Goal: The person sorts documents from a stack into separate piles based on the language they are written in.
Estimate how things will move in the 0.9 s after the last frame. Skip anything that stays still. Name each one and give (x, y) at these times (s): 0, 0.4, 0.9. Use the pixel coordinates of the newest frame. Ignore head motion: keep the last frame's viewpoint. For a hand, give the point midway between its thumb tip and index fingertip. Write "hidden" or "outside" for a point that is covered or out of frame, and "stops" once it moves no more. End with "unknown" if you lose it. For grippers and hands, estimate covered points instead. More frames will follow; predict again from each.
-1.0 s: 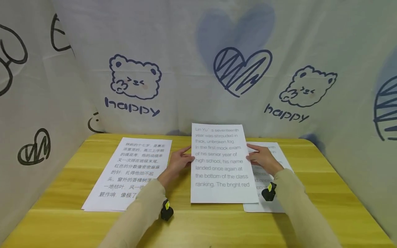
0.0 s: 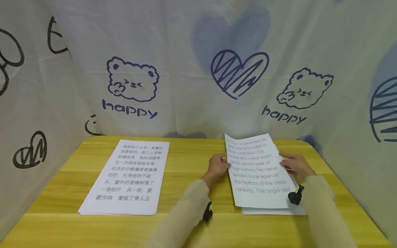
white sheet with English text: (257, 169) (264, 174) (264, 175)
left hand: (226, 157) (232, 160) (233, 166)
right hand: (275, 157) (282, 161) (281, 162)

